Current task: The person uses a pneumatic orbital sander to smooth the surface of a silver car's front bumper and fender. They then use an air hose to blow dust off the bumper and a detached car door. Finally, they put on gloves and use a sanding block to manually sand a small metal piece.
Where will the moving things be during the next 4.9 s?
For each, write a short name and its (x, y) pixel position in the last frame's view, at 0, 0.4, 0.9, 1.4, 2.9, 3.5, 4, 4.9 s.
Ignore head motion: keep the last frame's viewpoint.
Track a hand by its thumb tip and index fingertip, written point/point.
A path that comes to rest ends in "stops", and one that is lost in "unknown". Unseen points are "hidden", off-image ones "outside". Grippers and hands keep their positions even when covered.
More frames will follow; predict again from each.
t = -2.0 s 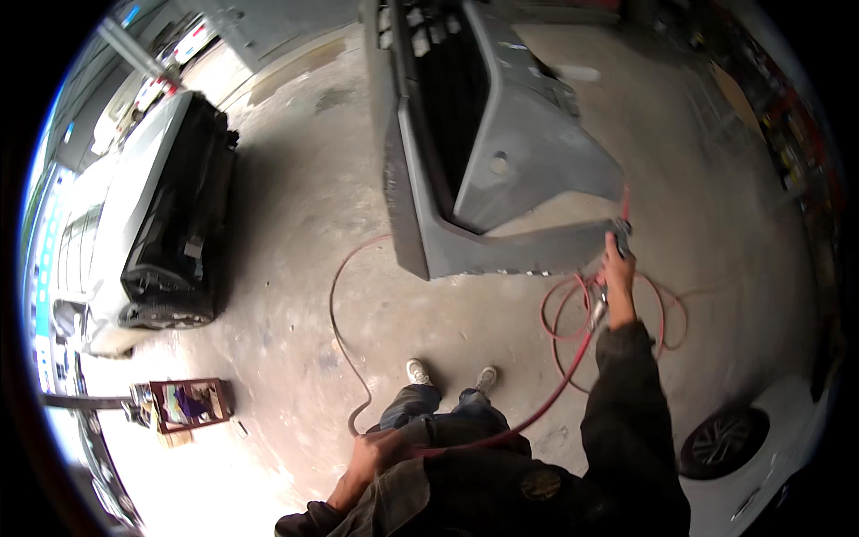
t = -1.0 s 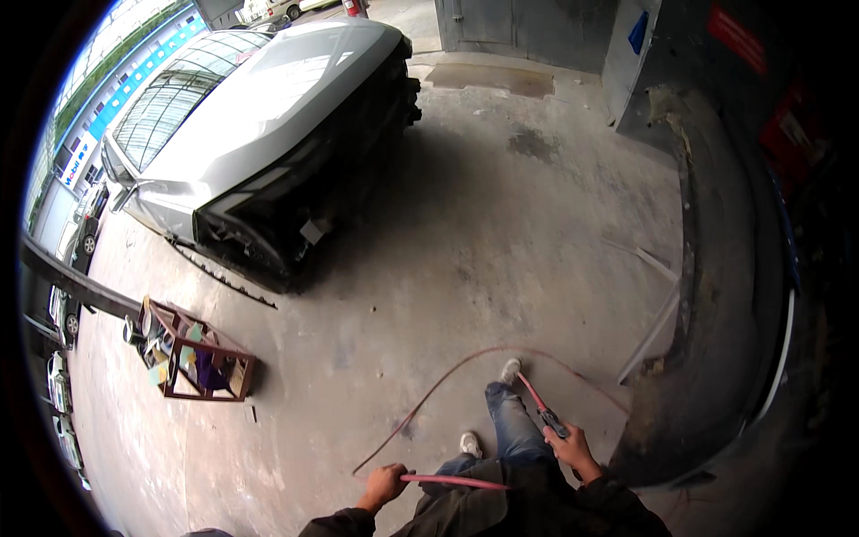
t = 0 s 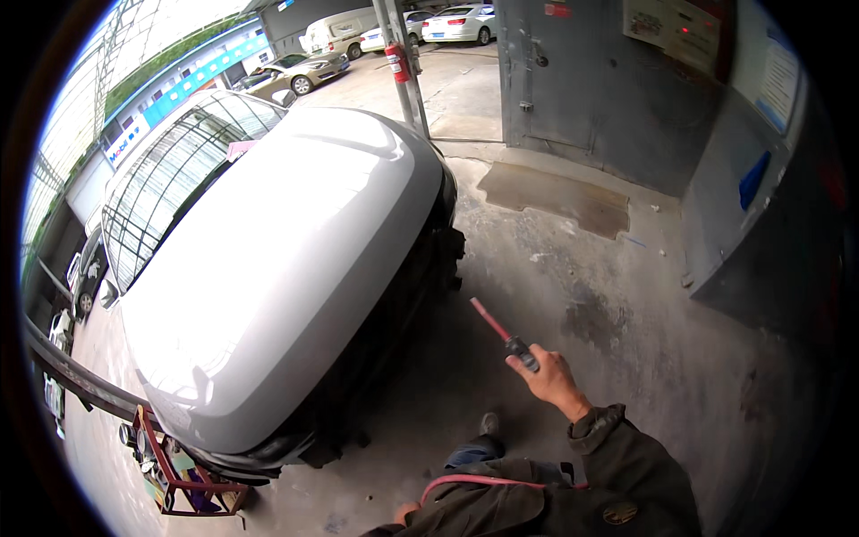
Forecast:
air blow gun with red nozzle: (515, 346) (509, 236) (505, 162) (447, 134) (437, 137) (383, 112) (434, 122) (452, 183)
red air hose: (429, 489) (444, 407) (502, 302) (491, 235) (530, 176) (519, 164) (530, 160) (591, 221)
left hand: (432, 509)/(425, 509) (448, 421)/(437, 426) (513, 311)/(503, 324) (508, 235)/(507, 247) (524, 174)/(530, 182) (515, 163)/(514, 169) (523, 160)/(533, 164) (579, 228)/(589, 231)
right hand: (516, 362)/(536, 365) (508, 243)/(523, 254) (504, 161)/(515, 177) (448, 134)/(460, 145) (439, 133)/(447, 139) (385, 113)/(394, 118) (442, 120)/(444, 123) (463, 181)/(462, 179)

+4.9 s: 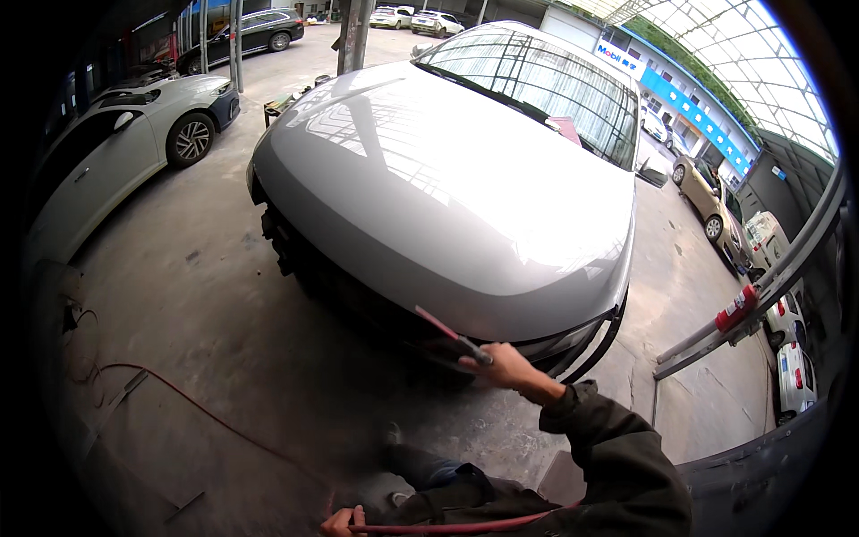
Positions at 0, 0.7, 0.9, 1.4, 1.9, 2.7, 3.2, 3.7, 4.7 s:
air blow gun with red nozzle: (466, 345) (391, 135) (351, 135) (480, 131) (424, 270) (138, 206) (88, 227) (61, 269) (58, 230)
red air hose: (369, 529) (234, 382) (218, 351) (156, 277) (142, 222) (108, 212) (121, 253) (146, 198) (120, 175)
left hand: (361, 507)/(356, 519) (235, 363)/(229, 371) (220, 334)/(215, 339) (164, 265)/(160, 271) (150, 214)/(148, 218) (107, 212)/(106, 215) (119, 252)/(121, 255) (147, 189)/(150, 188) (120, 176)/(120, 176)
right hand: (462, 359)/(483, 366) (374, 140)/(397, 148) (338, 140)/(360, 145) (454, 128)/(461, 144) (401, 253)/(397, 272) (137, 199)/(141, 201) (88, 220)/(93, 219) (63, 263)/(68, 265) (64, 235)/(64, 237)

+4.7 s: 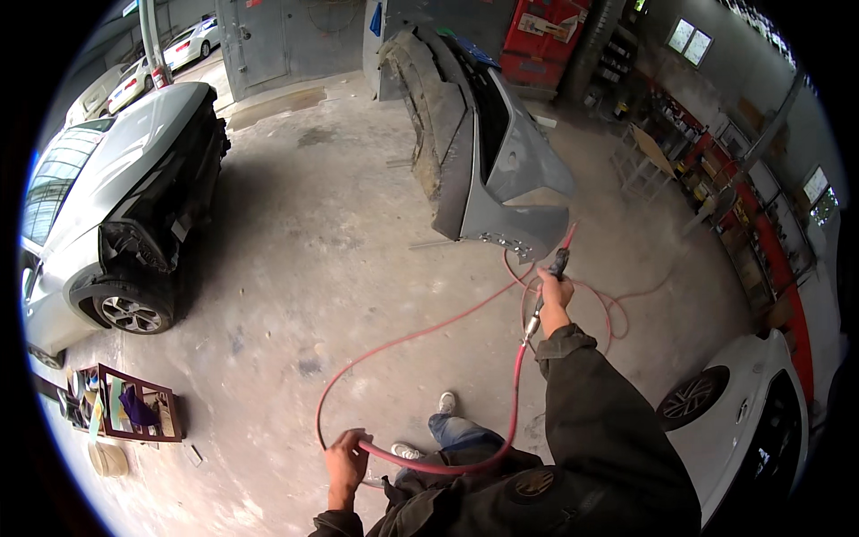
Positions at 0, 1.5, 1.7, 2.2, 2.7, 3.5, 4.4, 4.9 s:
air blow gun with red nozzle: (561, 259) (308, 466) (265, 494) (179, 491) (127, 398) (91, 381) hidden hidden
red air hose: (369, 448) outside outside outside outside (304, 522) (249, 411) (296, 354)
left hand: (367, 443)/(366, 438) (305, 522)/(298, 511) outside/(262, 529) (192, 534)/(193, 528) (183, 518)/(180, 516) (179, 505)/(187, 512) (177, 409)/(176, 403) (232, 369)/(224, 374)
right hand: (538, 266)/(544, 272) (331, 445)/(331, 421) (291, 478)/(292, 452) (196, 476)/(187, 454) (128, 400)/(136, 390) (101, 387)/(106, 392) (153, 396)/(171, 402) (305, 347)/(307, 355)

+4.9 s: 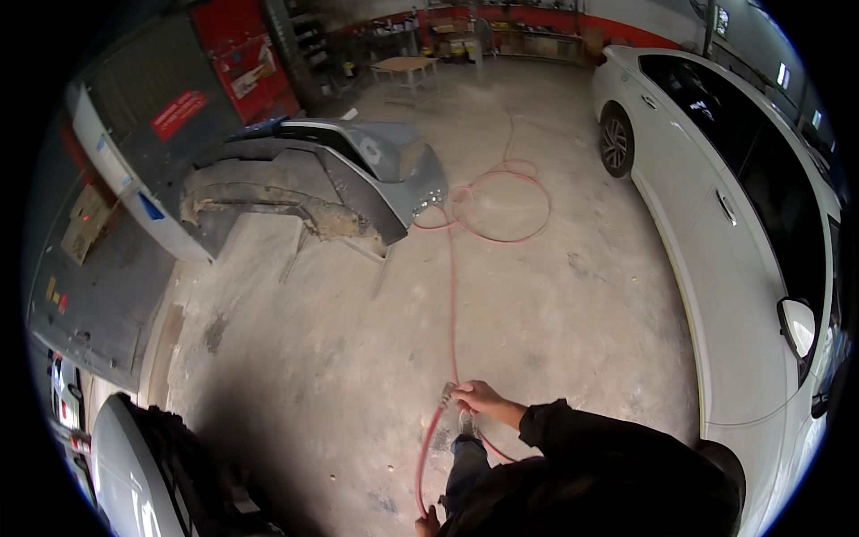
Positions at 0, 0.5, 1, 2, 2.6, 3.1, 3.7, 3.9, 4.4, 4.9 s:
red air hose: (425, 450) (419, 462) (465, 398) (451, 242) (451, 242) (451, 242) (451, 242) (451, 242) (451, 242) hidden
left hand: (433, 503)/(435, 515) (427, 434)/(429, 439) (475, 327)/(477, 334) (413, 213)/(411, 218) (524, 142)/(525, 147) (456, 95)/(457, 97) (504, 53)/(503, 55) (511, 50)/(510, 53) (537, 42)/(537, 45) (546, 27)/(546, 29)
right hand: (455, 396)/(462, 400) (576, 374)/(582, 379) (586, 253)/(584, 252) (545, 143)/(546, 145) (508, 82)/(510, 84) (529, 86)/(530, 86) (509, 28)/(512, 33) (515, 27)/(517, 30) (545, 35)/(544, 36) (553, 38)/(552, 38)

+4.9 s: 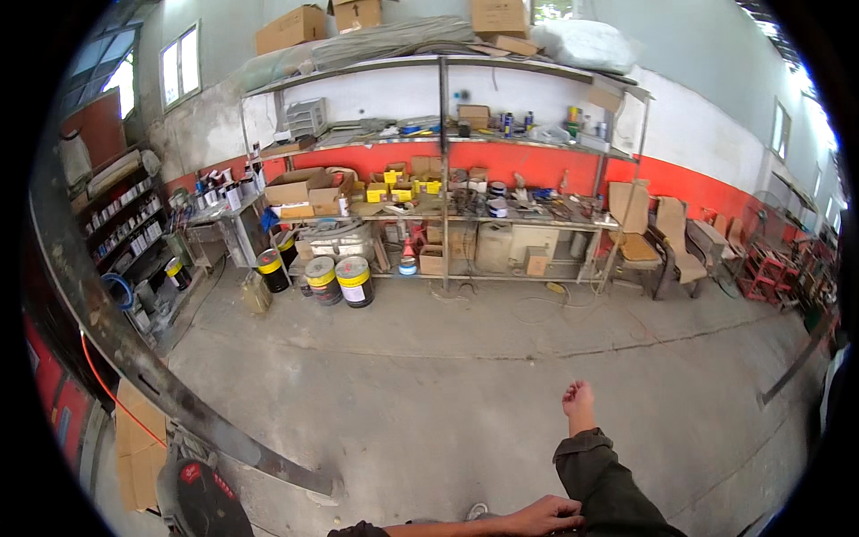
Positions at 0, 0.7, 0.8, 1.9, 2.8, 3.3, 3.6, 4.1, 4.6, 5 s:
pair of white gloves with blue cuffs: hidden (387, 130) (387, 130) (387, 130) (424, 159) (436, 200) (432, 199) (424, 201) (417, 196) (413, 194)
black smartphone: hidden hidden hidden hidden hidden hidden hidden (366, 236) (340, 237) (340, 234)
left hand: (574, 517)/(563, 526) (418, 276)/(420, 279) (410, 270)/(411, 272) (372, 195)/(372, 196) (367, 255)/(368, 260) (377, 245)/(379, 249) (383, 251)/(385, 255) (363, 233)/(363, 240) (337, 234)/(342, 242) (336, 230)/(342, 240)
right hand: (577, 380)/(574, 382) (512, 216)/(510, 219) (505, 206)/(504, 209) (402, 129)/(398, 127) (429, 154)/(430, 157) (440, 196)/(438, 199) (438, 196)/(436, 198) (431, 199)/(429, 200) (425, 192)/(425, 197) (422, 191)/(421, 194)

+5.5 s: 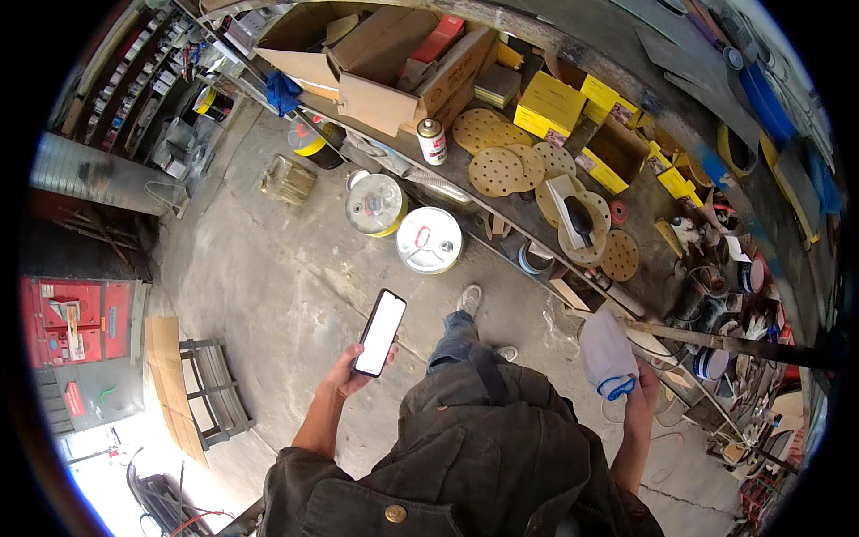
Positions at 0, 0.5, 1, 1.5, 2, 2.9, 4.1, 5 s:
pair of white gloves with blue cuffs: (608, 354) (614, 359) (624, 365) (631, 377) (617, 377) (561, 429) (520, 448) (556, 451)
black smartphone: (380, 333) (431, 367) hidden hidden hidden hidden hidden hidden
left hand: (363, 348)/(389, 337) (421, 383)/(439, 365) (451, 340)/(460, 335) (469, 328)/(476, 317) (603, 380)/(606, 367) (572, 417)/(571, 427) (557, 421)/(556, 410) (570, 413)/(595, 386)
right hand: (628, 376)/(622, 371) (628, 382)/(627, 376) (627, 390)/(629, 383) (631, 399)/(628, 394) (618, 387)/(615, 386) (553, 443)/(558, 446) (527, 467)/(540, 458) (569, 480)/(563, 472)

